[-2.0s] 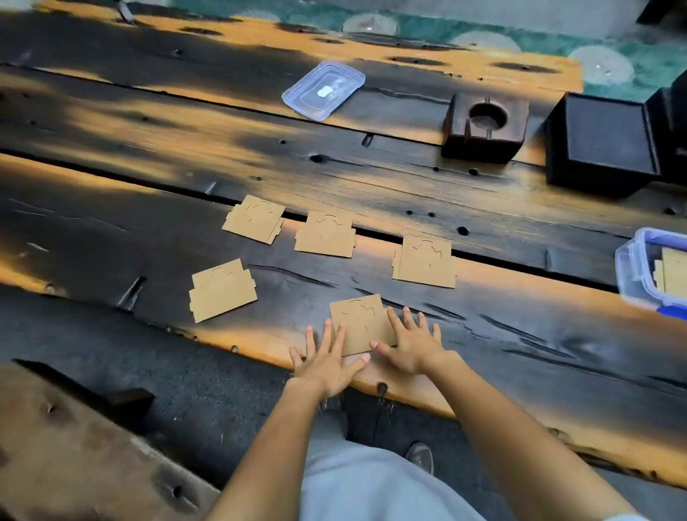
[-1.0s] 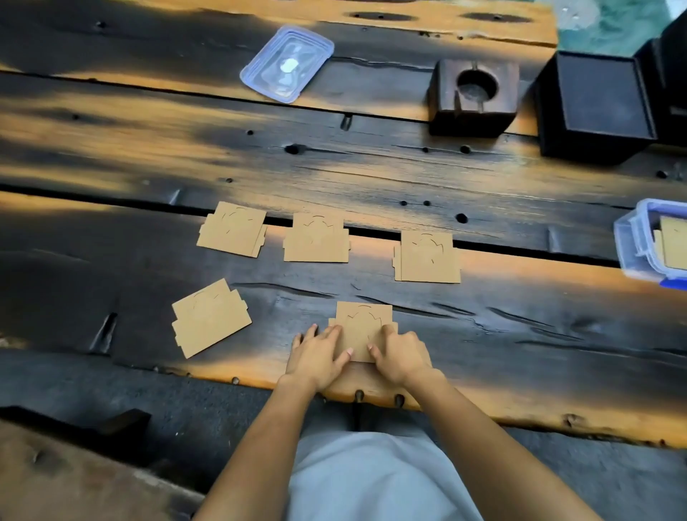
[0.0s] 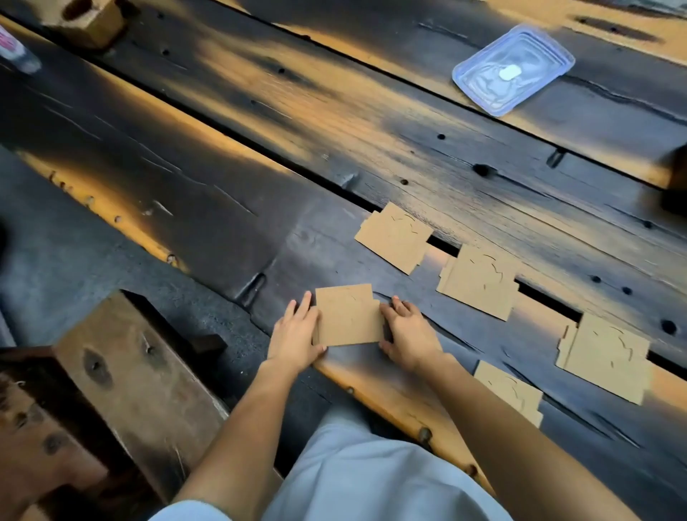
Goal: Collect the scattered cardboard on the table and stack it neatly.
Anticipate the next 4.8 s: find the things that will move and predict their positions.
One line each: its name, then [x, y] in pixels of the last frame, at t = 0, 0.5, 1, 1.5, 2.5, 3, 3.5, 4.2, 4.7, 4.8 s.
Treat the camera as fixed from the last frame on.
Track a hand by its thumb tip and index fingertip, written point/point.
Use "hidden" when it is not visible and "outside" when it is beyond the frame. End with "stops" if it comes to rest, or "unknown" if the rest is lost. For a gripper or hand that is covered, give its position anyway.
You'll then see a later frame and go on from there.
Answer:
brown cardboard piece: [348, 316] [349, 312] [404, 333] [493, 388] [486, 398] [485, 408] stops
brown cardboard piece: [605, 358] [605, 358] [605, 358] [605, 358] [605, 358] [605, 358] [605, 358] [608, 350] [553, 364] [534, 372]
left hand: [325, 348]/[316, 318] [328, 345]/[322, 318] [383, 361]/[378, 334] [468, 411]/[468, 376] [473, 424]/[468, 386] [535, 403]/[524, 353] [572, 385]/[582, 332] [570, 362]/[582, 326] [520, 378]/[530, 336] [502, 388]/[512, 346]
right hand: [383, 343]/[385, 305] [373, 336]/[372, 287] [417, 368]/[436, 317] [504, 434]/[530, 387] [522, 454]/[526, 415] [558, 423]/[577, 381] [624, 407]/[653, 354] [623, 394]/[639, 347] [568, 406]/[584, 356] [552, 416]/[566, 366]

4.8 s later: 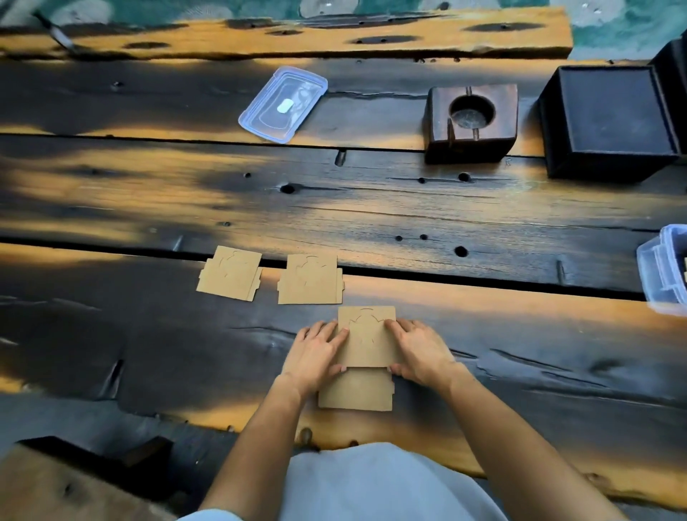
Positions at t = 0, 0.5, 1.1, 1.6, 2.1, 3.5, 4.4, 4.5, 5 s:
brown cardboard piece: [367, 336] [357, 374] [358, 377] [358, 378] [358, 387] stops
brown cardboard piece: [310, 279] [310, 279] [310, 279] [310, 279] [310, 279] [310, 278] [320, 277] [322, 283] [348, 320]
left hand: [346, 363]/[346, 323] [330, 404]/[334, 360] [329, 407]/[335, 366] [327, 409]/[339, 372] [334, 383]/[325, 342] [292, 303]/[296, 267] [301, 299]/[303, 265] [304, 304]/[305, 270] [330, 346]/[330, 305]
right hand: [389, 366]/[390, 320] [377, 405]/[377, 368] [375, 416]/[377, 374] [378, 417]/[379, 376] [341, 379]/[361, 340] [328, 302]/[324, 263] [342, 308]/[338, 263] [345, 312]/[343, 267] [369, 352]/[372, 302]

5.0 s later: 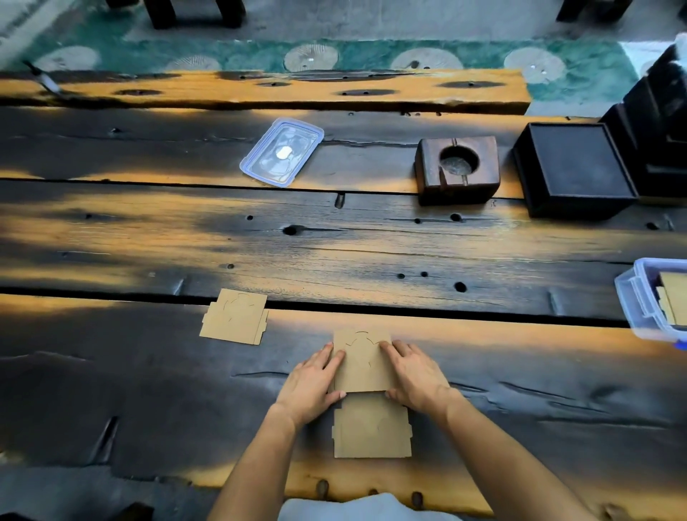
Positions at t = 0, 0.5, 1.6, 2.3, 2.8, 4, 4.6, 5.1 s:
brown cardboard piece: [362, 360] [378, 410] [373, 426] [375, 425] [375, 423] [355, 381] stops
left hand: [345, 388]/[342, 345] [359, 441]/[352, 391] [342, 457]/[344, 420] [341, 455]/[348, 427] [352, 457]/[346, 416] [216, 348]/[214, 318] [213, 332]/[224, 299] [216, 340]/[222, 306]
right hand: [385, 392]/[384, 340] [405, 440]/[398, 386] [406, 454]/[398, 417] [407, 449]/[396, 417] [396, 458]/[396, 415] [268, 344]/[277, 318] [243, 334]/[259, 291] [245, 340]/[257, 292]

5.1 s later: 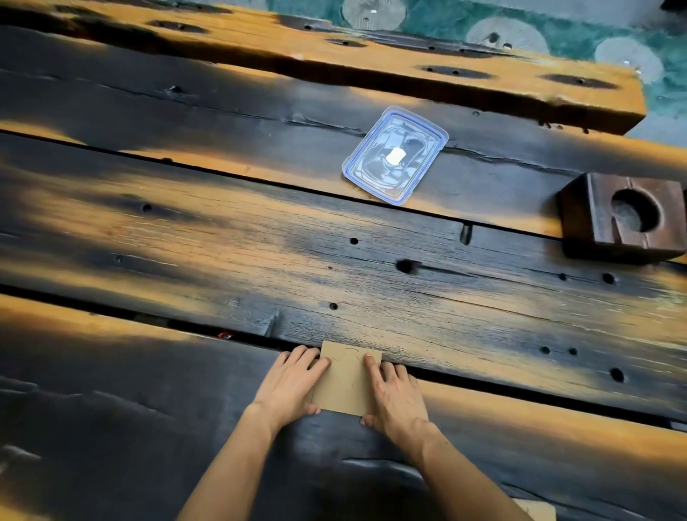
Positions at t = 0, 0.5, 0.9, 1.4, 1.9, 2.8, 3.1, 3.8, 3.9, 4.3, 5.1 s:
brown cardboard piece: [348, 378] [355, 377] [384, 389] [446, 439] [520, 504] outside outside outside outside outside [510, 424]
left hand: [320, 408]/[325, 360] [328, 407]/[332, 360] [351, 420]/[360, 370] [406, 468]/[418, 416] outside/[487, 479] outside outside/[497, 520] outside outside outside [468, 382]/[478, 394]
right hand: [360, 415]/[372, 349] [374, 414]/[377, 357] [409, 427]/[408, 371] [478, 486]/[472, 425] outside/[547, 488] outside outside outside outside outside [539, 418]/[529, 410]

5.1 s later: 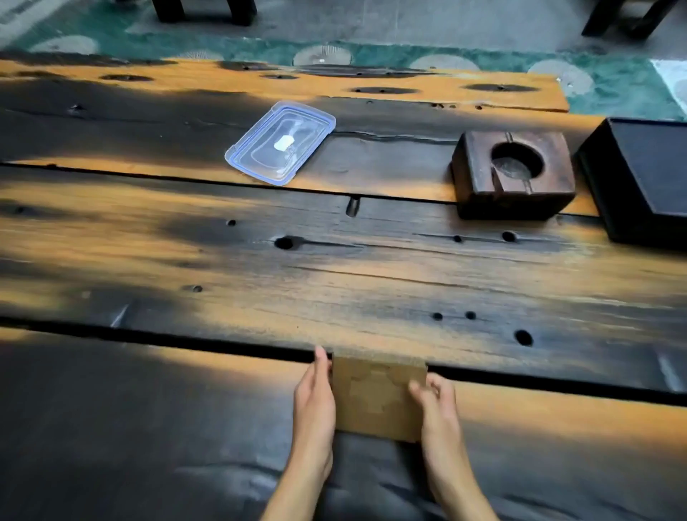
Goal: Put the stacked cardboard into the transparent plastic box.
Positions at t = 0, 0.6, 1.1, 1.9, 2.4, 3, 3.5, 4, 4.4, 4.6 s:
brown cardboard piece: [377, 397] [393, 307] [395, 315] [386, 343] outside outside hidden hidden outside outside
left hand: [319, 348]/[342, 366] [333, 273]/[360, 274] [346, 281]/[367, 274] [335, 312]/[340, 313] outside outside unknown
right hand: [407, 385]/[408, 382] [444, 293]/[418, 292] [442, 295]/[415, 310] [448, 322]/[431, 322] outside outside unknown

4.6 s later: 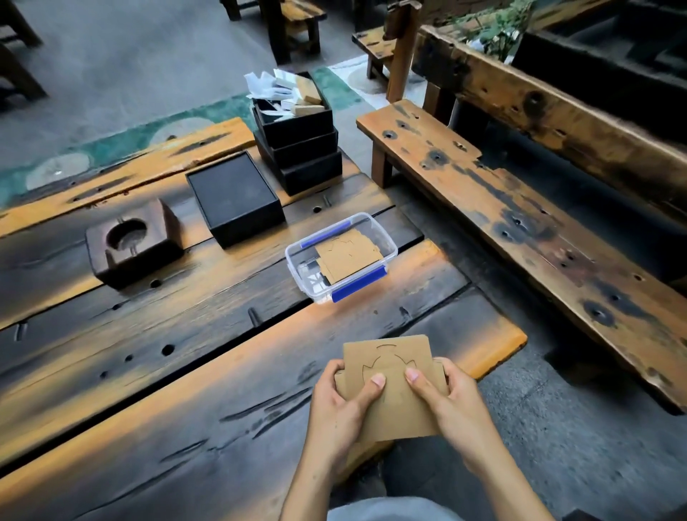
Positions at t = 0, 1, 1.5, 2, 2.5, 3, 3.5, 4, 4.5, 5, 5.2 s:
brown cardboard piece: [390, 388] [407, 288] [414, 243] [373, 235] [349, 235] [345, 248] [345, 239] [352, 242] stops
left hand: [383, 382]/[365, 374] [400, 282]/[379, 285] [442, 271]/[394, 239] [382, 266]/[358, 241] [344, 269]/[333, 244] [341, 280]/[329, 252] [352, 249]/[322, 247] [348, 245]/[328, 259] [352, 234]/[317, 228] [379, 244]/[340, 231] [382, 255]/[344, 237]
right hand: [409, 372]/[410, 372] [415, 274]/[413, 274] [413, 232]/[414, 237] [373, 224]/[374, 228] [377, 254]/[358, 228] [370, 260]/[354, 237] [355, 237]/[356, 216] [368, 245]/[375, 231] [365, 230]/[366, 202] [386, 242]/[388, 213] [387, 256]/[393, 225]

